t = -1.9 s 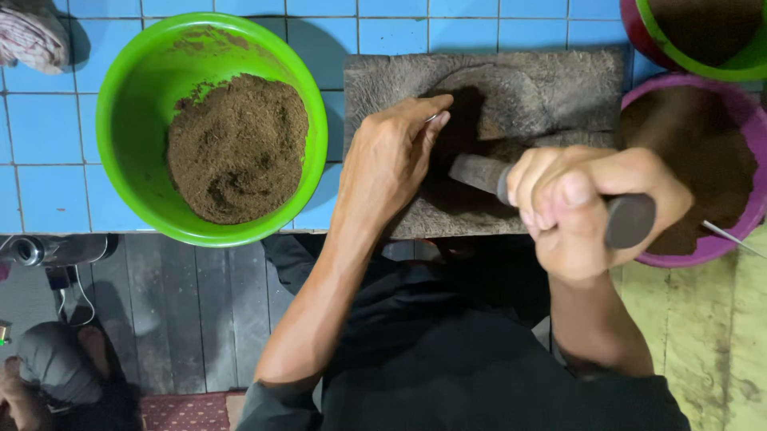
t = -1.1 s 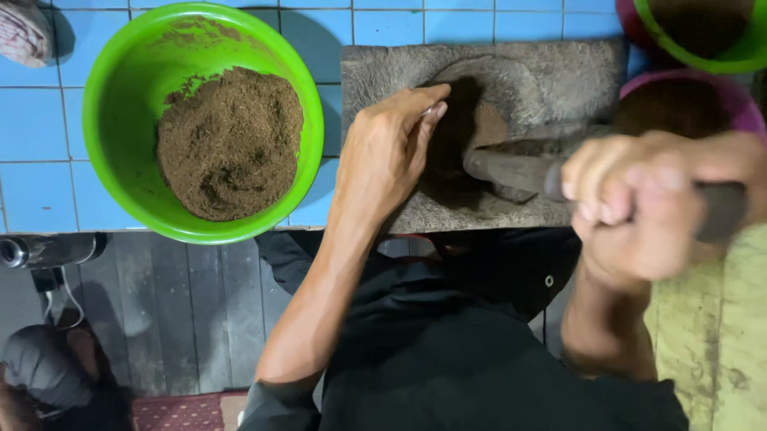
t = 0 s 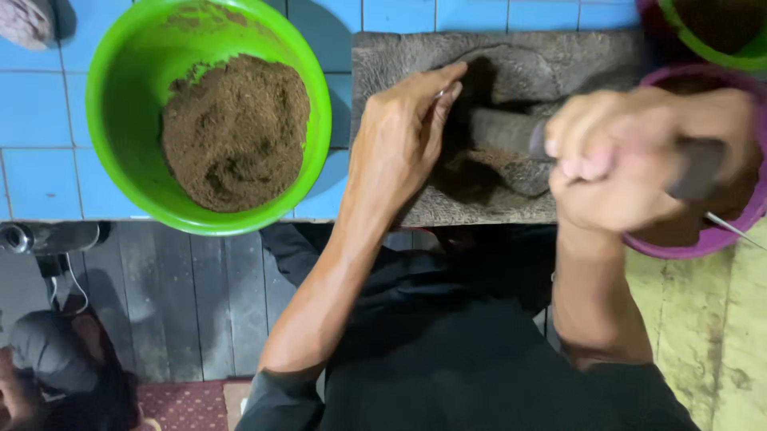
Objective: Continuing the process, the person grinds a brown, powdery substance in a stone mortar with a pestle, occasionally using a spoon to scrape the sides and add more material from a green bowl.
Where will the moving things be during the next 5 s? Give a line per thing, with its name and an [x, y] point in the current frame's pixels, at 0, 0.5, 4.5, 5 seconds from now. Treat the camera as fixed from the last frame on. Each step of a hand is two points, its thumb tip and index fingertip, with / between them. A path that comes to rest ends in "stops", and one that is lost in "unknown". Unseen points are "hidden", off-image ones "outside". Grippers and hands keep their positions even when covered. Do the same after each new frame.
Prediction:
dark metal pestle: [530, 135] [569, 159] hidden hidden
metal spoon: [441, 95] [441, 90] [504, 144] [538, 118]
left hand: [451, 86]/[464, 62] [455, 90]/[463, 68] [511, 140]/[513, 143] [501, 114]/[523, 119]
right hand: [674, 129]/[639, 145] [715, 150]/[671, 176] unknown

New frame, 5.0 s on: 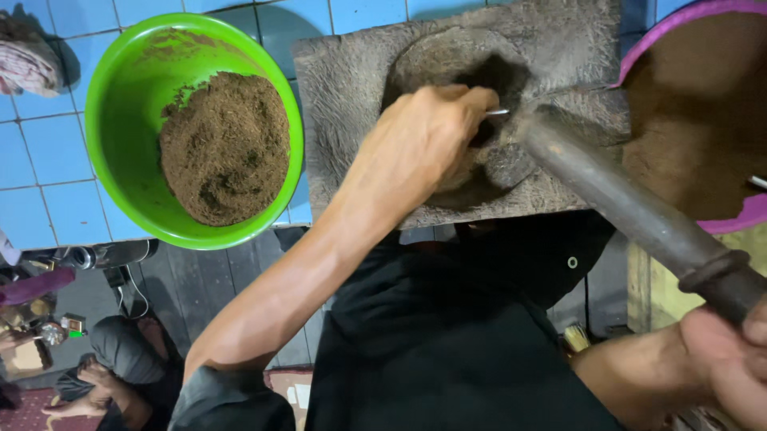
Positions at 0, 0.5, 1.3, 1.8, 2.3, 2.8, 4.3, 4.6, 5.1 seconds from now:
metal spoon: [491, 114] [468, 128] [444, 82] [476, 83] [426, 124] [465, 145] [437, 134] [438, 161] [447, 136]
left hand: [451, 115]/[475, 117] [459, 128]/[465, 136] [448, 92]/[443, 115] [458, 81]/[474, 80] [413, 125]/[423, 124] [437, 158]/[447, 169] [421, 131]/[445, 109] [433, 170]/[446, 138] [417, 139]/[441, 131]

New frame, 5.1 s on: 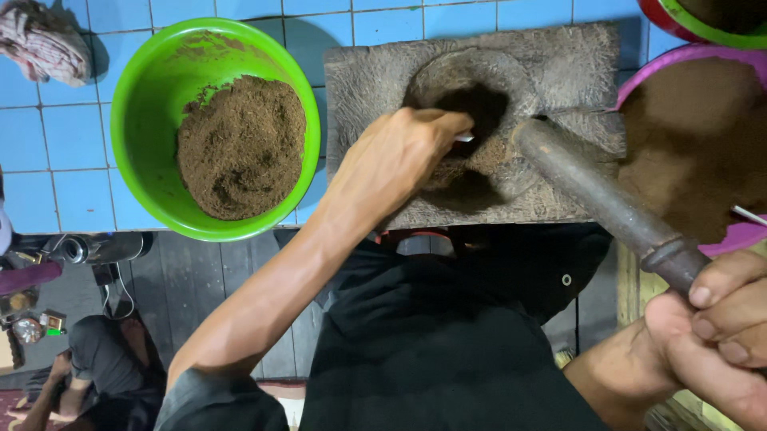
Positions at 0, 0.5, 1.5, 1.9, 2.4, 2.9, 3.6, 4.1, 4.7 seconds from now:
dark metal pestle: [630, 225] [629, 223] [485, 164] [439, 136] [474, 152] [503, 135] [471, 177] [471, 151] [487, 160]
metal spoon: [463, 138] [482, 117] [393, 119] [386, 112] stops
left hand: [435, 138]/[457, 132] [455, 113]/[474, 113] [395, 117]/[407, 95] [386, 118]/[399, 89] [385, 116]/[399, 85] [386, 116]/[400, 87] stops
right hand: outside/[727, 351] outside/[729, 352] [610, 159]/[588, 179] [509, 123]/[510, 159] [590, 145]/[558, 201] [630, 108]/[592, 176] [573, 162]/[551, 208] [595, 149]/[563, 168] [575, 163]/[552, 205]

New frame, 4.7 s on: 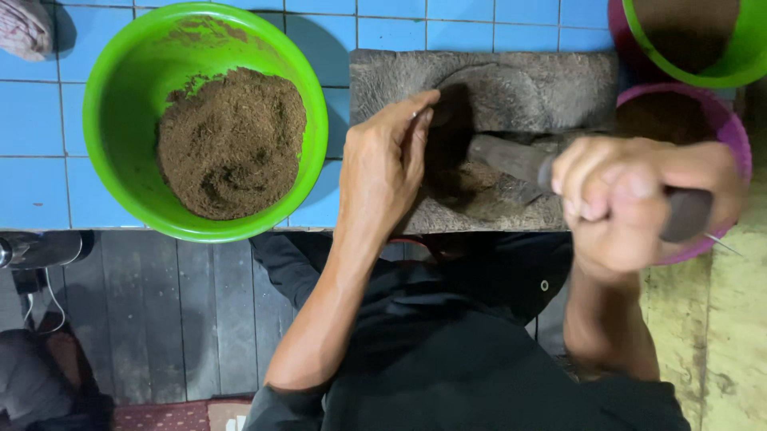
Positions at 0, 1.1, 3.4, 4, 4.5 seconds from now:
dark metal pestle: [537, 168] [521, 166] hidden [614, 248] [620, 248]
metal spoon: [418, 115] [417, 116] [450, 188] [509, 162] [508, 120]
left hand: [425, 116]/[437, 97] [423, 114]/[435, 93] [434, 183]/[456, 165] [473, 161]/[495, 165] [497, 124]/[481, 140]
right hand: [637, 173]/[594, 212] [648, 158]/[616, 177] unknown

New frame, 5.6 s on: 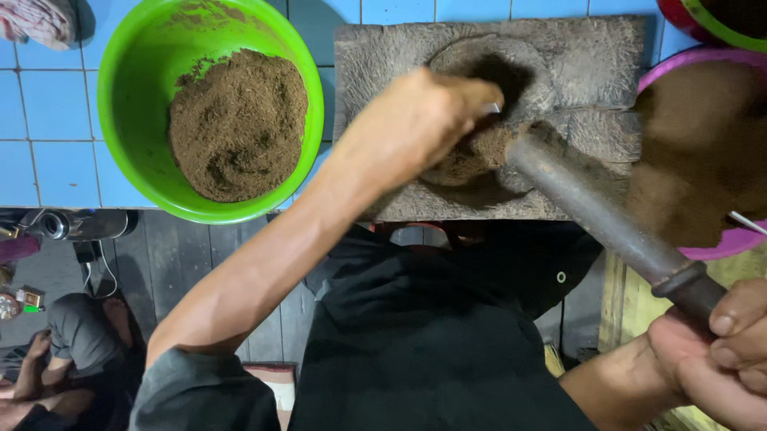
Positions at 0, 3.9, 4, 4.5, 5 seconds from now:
dark metal pestle: [633, 244] [623, 196] [544, 169] [490, 144] [521, 154]
metal spoon: [491, 109] [408, 96] [407, 96] [407, 89] [401, 90]
left hand: [470, 103]/[490, 107] [413, 102]/[428, 80] [411, 99]/[427, 76] [404, 99]/[417, 72] [401, 96]/[417, 70]
right hand: [758, 372]/[749, 385] [687, 256]/[720, 288] [649, 198]/[665, 217] [608, 103]/[603, 138] [695, 146]/[619, 196]

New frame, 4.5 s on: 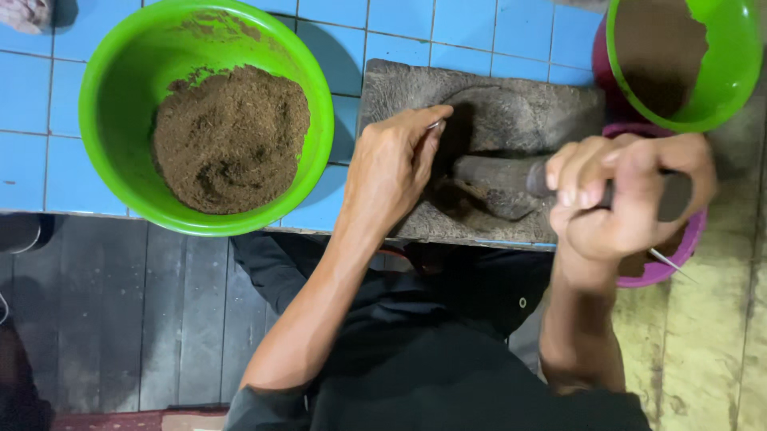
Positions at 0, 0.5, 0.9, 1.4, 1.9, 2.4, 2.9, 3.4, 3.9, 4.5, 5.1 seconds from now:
dark metal pestle: [527, 176] [548, 187] [554, 179] [525, 174] [527, 180] [534, 174] [532, 157] [567, 185] [509, 188] [532, 182] [529, 187]
right hand: [630, 153]/[620, 178] [694, 188]/[624, 225] [617, 179]/[646, 198] [632, 161]/[613, 188] [642, 163]/[627, 178] [634, 172]/[612, 192] [637, 144]/[599, 176] [710, 207]/[642, 218] [624, 193]/[601, 204] [664, 196]/[581, 221] [640, 200]/[597, 225]

